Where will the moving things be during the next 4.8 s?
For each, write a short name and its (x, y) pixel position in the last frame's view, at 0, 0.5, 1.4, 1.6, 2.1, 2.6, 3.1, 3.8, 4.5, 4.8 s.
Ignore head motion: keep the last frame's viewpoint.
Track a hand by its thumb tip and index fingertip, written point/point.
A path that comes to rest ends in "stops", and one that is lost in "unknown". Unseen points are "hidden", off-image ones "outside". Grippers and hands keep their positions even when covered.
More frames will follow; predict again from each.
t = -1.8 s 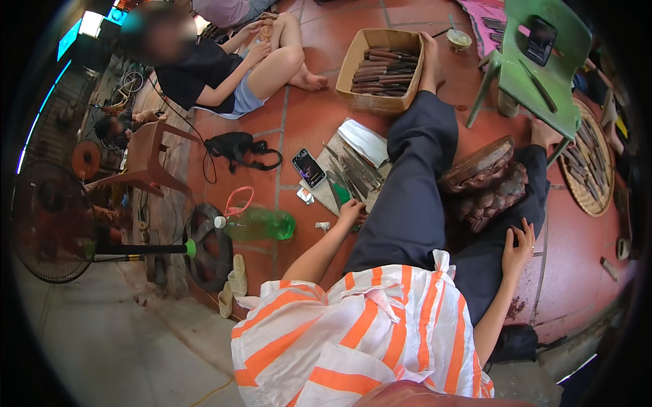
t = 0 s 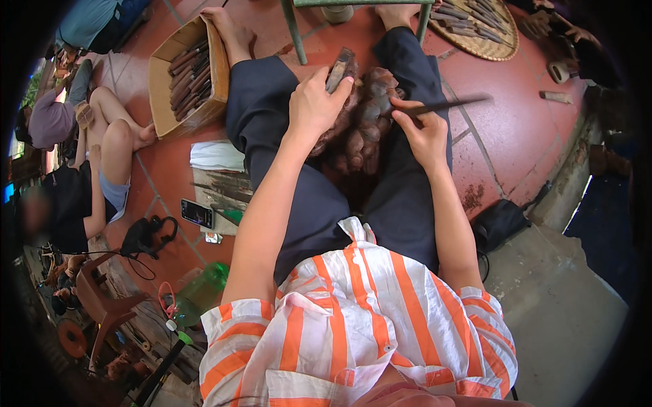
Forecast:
dark carved wooden statue: (359, 120) (359, 121) (358, 118) (357, 120) (357, 119) (357, 118) (356, 119) (355, 117) (343, 117) (345, 116)
long dark metal carving blade: (444, 105) (445, 116) (439, 108) (437, 115) (432, 108) (433, 109) (434, 116) (425, 103) (408, 94) (400, 88)
right hand: (395, 115)/(397, 104) (392, 120)/(394, 113) (393, 117)/(393, 110) (389, 122)/(392, 114) (386, 121)/(391, 112) (387, 116)/(392, 109) (387, 120)/(390, 114) (385, 114)/(391, 103) (376, 116)/(382, 105) (375, 113)/(384, 109)

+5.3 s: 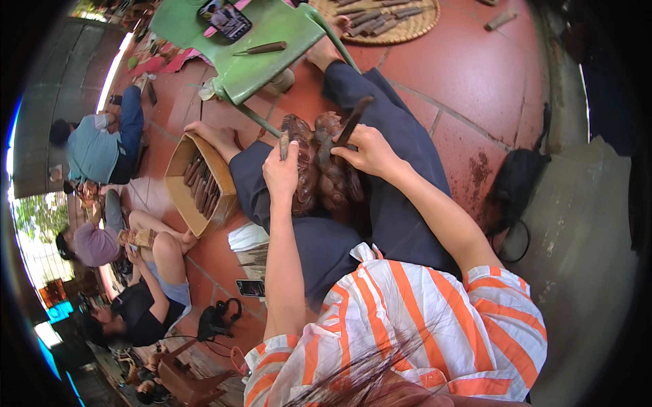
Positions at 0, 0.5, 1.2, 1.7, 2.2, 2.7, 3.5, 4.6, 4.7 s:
long dark metal carving blade: (351, 123) (363, 121) (387, 121) (386, 123) (384, 121) (399, 130) (399, 131) stops
left hand: (294, 142)/(289, 143) (294, 139)/(287, 136) outside unknown
right hand: (336, 153)/(339, 142) (340, 149)/(341, 140) (355, 147)/(353, 142) (354, 148)/(353, 145) (353, 145)/(352, 143) (358, 145)/(358, 142) (359, 140)/(355, 141) stops

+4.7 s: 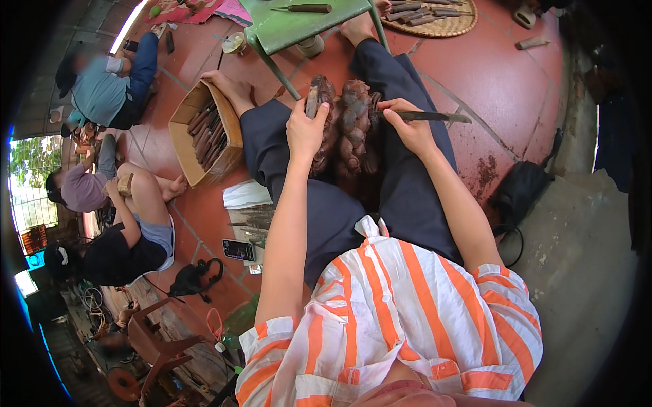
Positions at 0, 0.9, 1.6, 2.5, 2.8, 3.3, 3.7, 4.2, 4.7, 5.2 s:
long dark metal carving blade: (428, 116) (417, 118) (416, 115) (406, 113) (400, 114) (401, 113) (396, 113) (401, 114) (411, 109) (413, 119)
right hand: (386, 112)/(382, 111) (371, 120)/(374, 119) (373, 120)/(373, 119) (369, 117)/(373, 117) (366, 117)/(371, 117) (367, 114)/(374, 115) (365, 117)/(371, 116) (367, 118)/(374, 118) (374, 114)/(378, 118) (376, 121)/(375, 120)

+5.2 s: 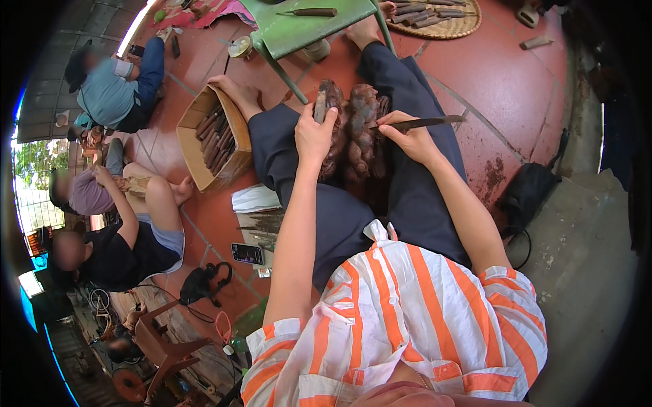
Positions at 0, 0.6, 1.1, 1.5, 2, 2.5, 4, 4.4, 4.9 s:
dark carved wooden statue: (354, 132) (355, 132) (355, 130) (352, 129) (346, 129) (353, 149) (350, 145) stops
long dark metal carving blade: (421, 123) (425, 117) (439, 114) (437, 109) (432, 106) hidden hidden hidden hidden
left hand: (335, 109)/(320, 104) (335, 109)/(320, 104) (314, 132)/(318, 124) (328, 158)/(306, 146) (375, 183)/(352, 149) (382, 72)/(392, 66) (334, 44)/(355, 74) (312, 53)/(342, 79) (303, 57)/(334, 79)
right hand: (383, 125)/(383, 125) (387, 119)/(385, 122) (415, 110)/(414, 117) (407, 117)/(410, 118) (396, 120)/(394, 119) (367, 127)/(363, 109) (357, 115)/(362, 110) (355, 124)/(369, 119) (352, 119)/(363, 114)

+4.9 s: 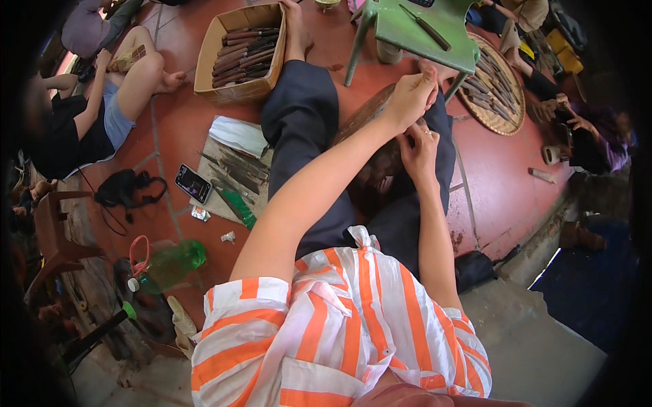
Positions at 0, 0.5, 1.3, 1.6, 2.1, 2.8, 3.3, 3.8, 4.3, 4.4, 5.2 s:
dark carved wooden statue: (379, 151) (379, 154) (378, 155) (378, 155) (377, 155) (372, 127) (374, 126) (367, 127) stops
left hand: (428, 65)/(426, 98) (412, 59)/(415, 93) (392, 56)/(403, 89) (402, 57)/(407, 88) (401, 60)/(406, 92) (433, 67)/(428, 99) (466, 85)/(453, 121) (440, 84)/(432, 123) (456, 80)/(444, 115) (452, 83)/(441, 119) (420, 74)/(419, 113)
right hand: (394, 132)/(405, 135) (393, 137)/(403, 136) (390, 141)/(400, 137) (391, 137)/(402, 137) (389, 139)/(398, 138) (393, 135)/(404, 137) (410, 136)/(416, 132) (398, 144)/(402, 137) (402, 137)/(409, 135) stops

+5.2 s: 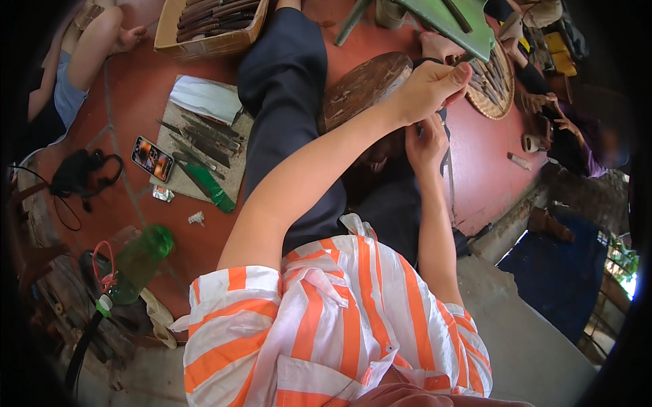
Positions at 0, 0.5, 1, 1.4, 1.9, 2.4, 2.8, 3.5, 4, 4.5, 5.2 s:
left hand: (470, 66)/(451, 104) (472, 77)/(446, 114) (490, 92)/(459, 120) (484, 85)/(453, 117) (474, 69)/(446, 104) (478, 87)/(445, 116) (475, 76)/(440, 109) (457, 54)/(434, 94) (442, 40)/(428, 85) (433, 37)/(424, 80) (426, 24)/(419, 68)

